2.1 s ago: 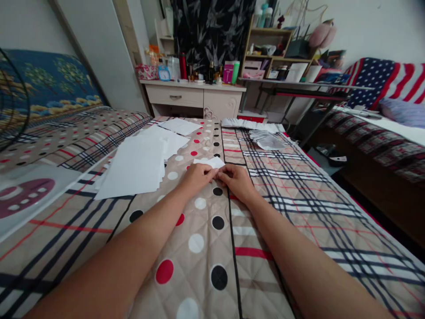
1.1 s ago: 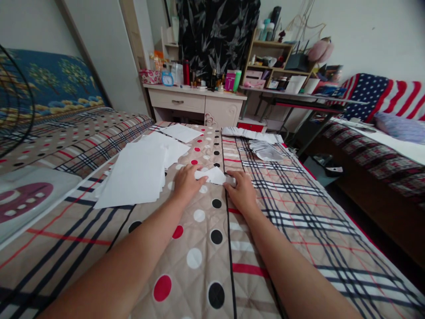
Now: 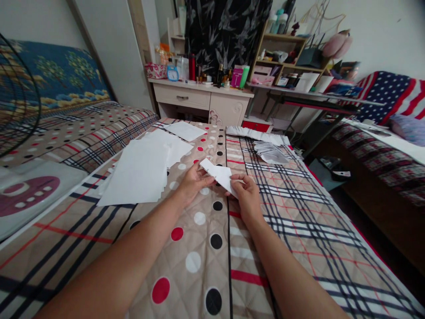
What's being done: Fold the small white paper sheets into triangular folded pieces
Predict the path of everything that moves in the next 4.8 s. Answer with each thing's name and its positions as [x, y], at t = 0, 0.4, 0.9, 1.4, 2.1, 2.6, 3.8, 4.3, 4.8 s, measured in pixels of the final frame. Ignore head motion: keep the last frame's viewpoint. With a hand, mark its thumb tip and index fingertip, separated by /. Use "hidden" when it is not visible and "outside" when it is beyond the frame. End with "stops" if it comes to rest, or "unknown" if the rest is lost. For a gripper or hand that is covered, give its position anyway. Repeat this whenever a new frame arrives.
small folded white paper: [219, 175] [219, 174] [218, 175] [220, 176] [225, 185] [230, 183] [224, 180] stops
left hand: [218, 178]/[209, 160] [218, 177]/[213, 163] [216, 177]/[214, 168] [218, 180]/[216, 175] [215, 177]/[218, 161] [214, 182]/[227, 183] [225, 180]/[220, 165] [225, 176]/[224, 173] [224, 174]/[220, 172]
right hand: [231, 180]/[231, 178] [228, 181]/[229, 179] [225, 185]/[224, 181] [223, 180]/[228, 179] [235, 181]/[229, 176] [237, 179]/[235, 180] [227, 176]/[225, 178] [228, 176]/[230, 170] [230, 176]/[234, 180]

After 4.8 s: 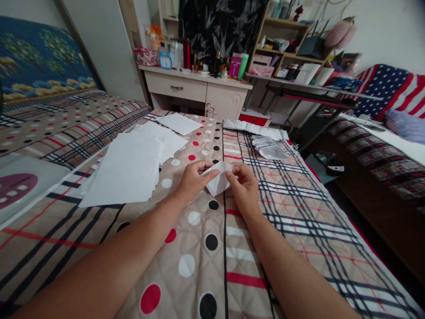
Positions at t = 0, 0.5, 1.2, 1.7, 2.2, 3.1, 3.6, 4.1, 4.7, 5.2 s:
small folded white paper: [218, 178] [218, 182] [214, 184] [216, 184] [226, 167] [222, 183] [224, 178] [224, 182] [222, 182] [222, 185]
left hand: [221, 171]/[216, 168] [222, 171]/[216, 170] [219, 172]/[214, 172] [222, 170]/[218, 172] [218, 162]/[215, 163] [219, 175]/[220, 157] [225, 181]/[222, 162] [217, 177]/[220, 166] [216, 171]/[217, 172] [218, 172]/[220, 173]
right hand: [227, 172]/[231, 177] [226, 174]/[228, 176] [221, 175]/[220, 180] [218, 177]/[226, 168] [229, 175]/[231, 180] [226, 172]/[227, 170] [230, 171]/[232, 174] [227, 170]/[231, 177] [224, 173]/[230, 181] [223, 171]/[230, 181]

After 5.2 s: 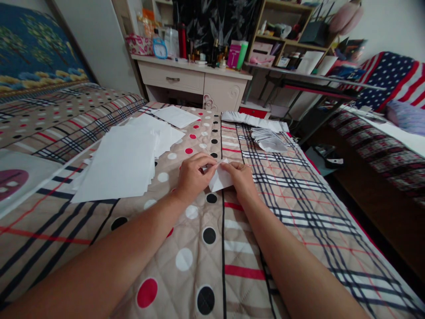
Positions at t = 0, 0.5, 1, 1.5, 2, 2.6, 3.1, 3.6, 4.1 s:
small folded white paper: [220, 178] [222, 178] [213, 170] [218, 161] [222, 158] [219, 183] [217, 174] [216, 168] [216, 170]
left hand: [215, 164]/[218, 166] [219, 167]/[220, 167] [216, 161]/[207, 158] [221, 172]/[216, 174] [226, 171]/[215, 183] [225, 176]/[213, 181] [213, 162]/[210, 174] [207, 163]/[212, 157] [209, 167]/[215, 156]
right hand: [221, 164]/[228, 174] [229, 158]/[225, 171] [222, 164]/[224, 173] [231, 159]/[230, 164] [230, 160]/[232, 166] [220, 166]/[221, 169] [224, 163]/[222, 170] [226, 165]/[227, 170] [222, 172]/[227, 162]

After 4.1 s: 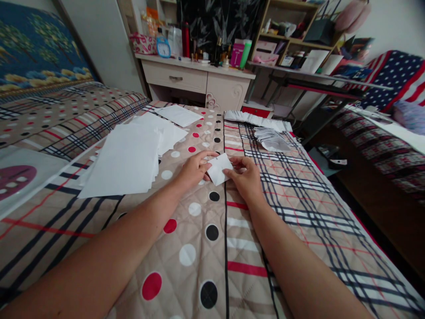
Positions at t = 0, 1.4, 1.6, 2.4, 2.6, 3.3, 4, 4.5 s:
left hand: [212, 166]/[218, 155] [202, 169]/[210, 171] [202, 169]/[210, 171] [205, 171]/[207, 173] [214, 173]/[207, 173] [214, 180]/[212, 174] [214, 180]/[212, 162] [220, 176]/[212, 170]
right hand: [225, 170]/[230, 161] [229, 177]/[218, 176] [228, 178]/[217, 177] [226, 180]/[215, 180] [224, 178]/[215, 180] [233, 179]/[228, 177] [225, 176]/[231, 177] [222, 174]/[227, 179]

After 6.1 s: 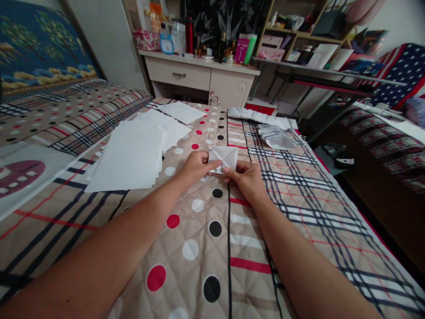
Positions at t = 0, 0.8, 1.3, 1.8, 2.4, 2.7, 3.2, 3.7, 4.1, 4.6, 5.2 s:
small folded white paper: [224, 159] [227, 166] [230, 156] [222, 178] [224, 185] [225, 186] [224, 187] [226, 188] stops
left hand: [227, 164]/[221, 164] [229, 162]/[220, 170] [219, 153]/[217, 164] [220, 176]/[214, 175] [217, 180]/[219, 178] [219, 181]/[220, 182] [220, 180]/[221, 181] [217, 180]/[220, 186] [218, 182]/[222, 188] [218, 184]/[222, 190] [214, 186]/[222, 193]
right hand: [221, 168]/[224, 171] [223, 174]/[224, 154] [233, 162]/[231, 160] [223, 172]/[228, 174] [228, 182]/[227, 182] [230, 185]/[228, 185] [229, 185]/[229, 184] [237, 183]/[227, 187] [237, 183]/[226, 189] [235, 184]/[228, 191] [239, 190]/[229, 192]

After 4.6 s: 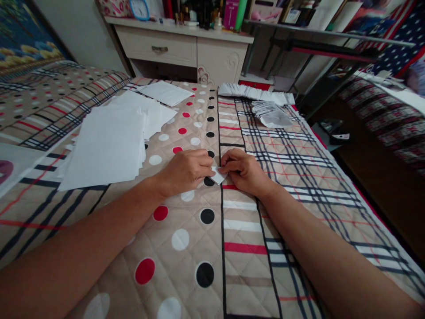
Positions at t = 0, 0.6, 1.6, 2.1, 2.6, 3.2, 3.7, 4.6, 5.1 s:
small folded white paper: [218, 175] [217, 176] [216, 173] [217, 168] [216, 170] [218, 164] [216, 162] [217, 155] [219, 158]
left hand: [209, 170]/[213, 176] [205, 172]/[214, 179] [216, 178]/[213, 162] [219, 172]/[208, 167] [217, 172]/[207, 168] [206, 152]/[212, 154] [202, 148]/[208, 152] [211, 152]/[208, 162] [216, 157]/[205, 172]
right hand: [227, 168]/[220, 176] [231, 175]/[221, 177] [223, 176]/[220, 164] [220, 167]/[222, 166] [222, 164]/[225, 171] [231, 154]/[227, 152] [220, 172]/[221, 154] [219, 167]/[221, 152] [222, 160]/[219, 148]

